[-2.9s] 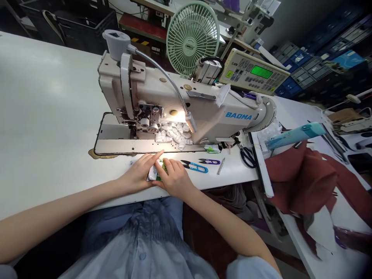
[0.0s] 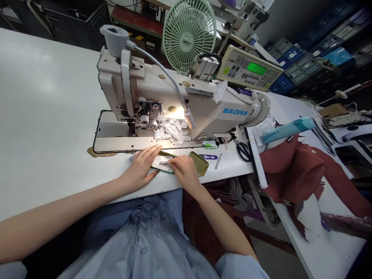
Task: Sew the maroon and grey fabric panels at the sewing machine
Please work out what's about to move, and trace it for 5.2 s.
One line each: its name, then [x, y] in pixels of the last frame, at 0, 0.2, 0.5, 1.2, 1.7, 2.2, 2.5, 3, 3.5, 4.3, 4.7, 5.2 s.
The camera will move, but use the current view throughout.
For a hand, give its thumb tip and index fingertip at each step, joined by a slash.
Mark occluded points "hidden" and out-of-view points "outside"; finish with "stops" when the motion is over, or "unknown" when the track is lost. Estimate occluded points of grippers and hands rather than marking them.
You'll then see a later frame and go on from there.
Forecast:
green metal tin: [163, 162] [170, 162] stops
tin lid with gold interior: [199, 164] [199, 164] [199, 164] [199, 164] [199, 164] [199, 164] [199, 164] [197, 166] [190, 171] [194, 172] stops
stack of white labels: [165, 162] [200, 166] [194, 196] [189, 193] [186, 187] [189, 186] [190, 183] [183, 173] [182, 170] [183, 174] stops
left hand: [157, 168]/[162, 146] [163, 187]/[172, 168] [200, 202]/[201, 191] [197, 191]/[190, 199] [193, 187]/[191, 192] [197, 186]/[192, 193] [198, 182]/[193, 186] [193, 172]/[184, 175] [191, 170]/[182, 175] [192, 174]/[187, 176] [187, 172]/[187, 175] [192, 175]/[188, 177]
right hand: [172, 162]/[169, 163] [199, 168]/[197, 165] [197, 200]/[197, 192] [193, 193]/[193, 192] [199, 184]/[196, 185] [195, 182]/[194, 184] [198, 176]/[196, 178] [203, 162]/[200, 158] [198, 166]/[194, 161] [192, 170]/[192, 166] [192, 169]/[192, 170] [191, 167]/[192, 170]

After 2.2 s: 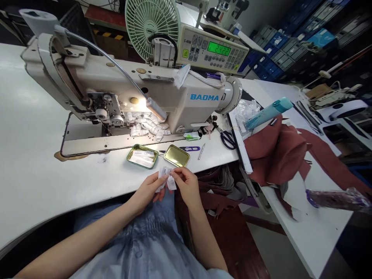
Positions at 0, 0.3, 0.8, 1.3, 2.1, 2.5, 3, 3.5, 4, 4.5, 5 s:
tin lid with gold interior: [176, 156] [176, 156] [176, 157] [170, 163] stops
stack of white labels: [163, 177] [164, 174] [157, 164] [154, 162] [156, 166] [154, 167] [157, 167] [159, 167] [158, 168] stops
blue thread snips: hidden hidden [185, 149] [174, 150] stops
left hand: [171, 176]/[168, 184] [171, 172]/[170, 177] [166, 163]/[161, 168] [164, 161]/[158, 167] [165, 164]/[164, 168] [161, 163]/[163, 167] [166, 166]/[165, 169] [168, 167]/[165, 171] [167, 165]/[166, 169] [163, 164]/[164, 169] [166, 165]/[164, 171]
right hand: [171, 173]/[171, 175] [174, 167]/[174, 169] [183, 152]/[180, 149] [178, 157]/[174, 153] [169, 161]/[169, 158] [171, 161]/[172, 162] [168, 159]/[171, 162] [164, 162]/[168, 166] [168, 158]/[170, 156] [172, 159]/[172, 161] [167, 160]/[169, 163]

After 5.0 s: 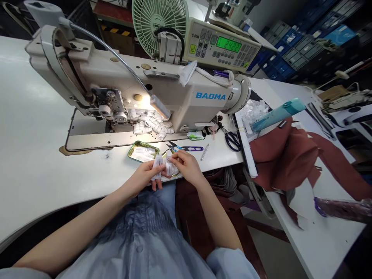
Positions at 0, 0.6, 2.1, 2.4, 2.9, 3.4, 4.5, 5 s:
right hand: [169, 159]/[171, 163] [169, 159]/[171, 162] [173, 155]/[176, 152] [165, 160]/[169, 163] [164, 163]/[168, 165] [174, 156]/[176, 157] [167, 160]/[170, 162] [164, 163]/[167, 164]

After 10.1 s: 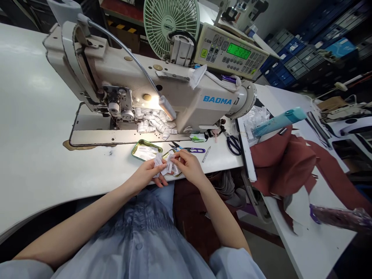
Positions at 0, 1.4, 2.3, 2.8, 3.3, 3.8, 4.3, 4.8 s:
stack of white labels: [159, 164] [161, 166] [162, 166] [170, 167] hidden hidden hidden hidden
left hand: [170, 164]/[168, 166] [170, 165]/[169, 169] [170, 165]/[169, 171] [172, 172]/[172, 174] [169, 182]/[166, 191] [164, 178]/[165, 187] [134, 157]/[136, 163] [133, 156]/[136, 160]
right hand: [172, 159]/[173, 160] [176, 157]/[175, 153] [173, 158]/[173, 159] [172, 159]/[172, 160] [153, 153]/[153, 151] [151, 149]/[151, 151] stops

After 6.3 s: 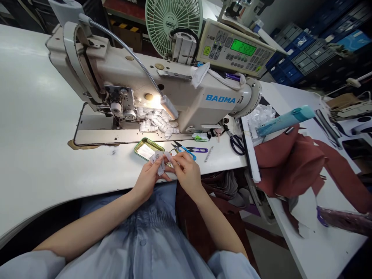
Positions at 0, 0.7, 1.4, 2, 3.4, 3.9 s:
left hand: [166, 156]/[172, 157] [171, 163]/[171, 173] [171, 164]/[169, 178] [165, 164]/[166, 171] [170, 164]/[168, 170] [169, 164]/[170, 170]
right hand: [172, 159]/[168, 160] [173, 162]/[174, 165] [179, 154]/[181, 150] [178, 156]/[179, 155] [172, 158]/[174, 161] [171, 158]/[173, 158]

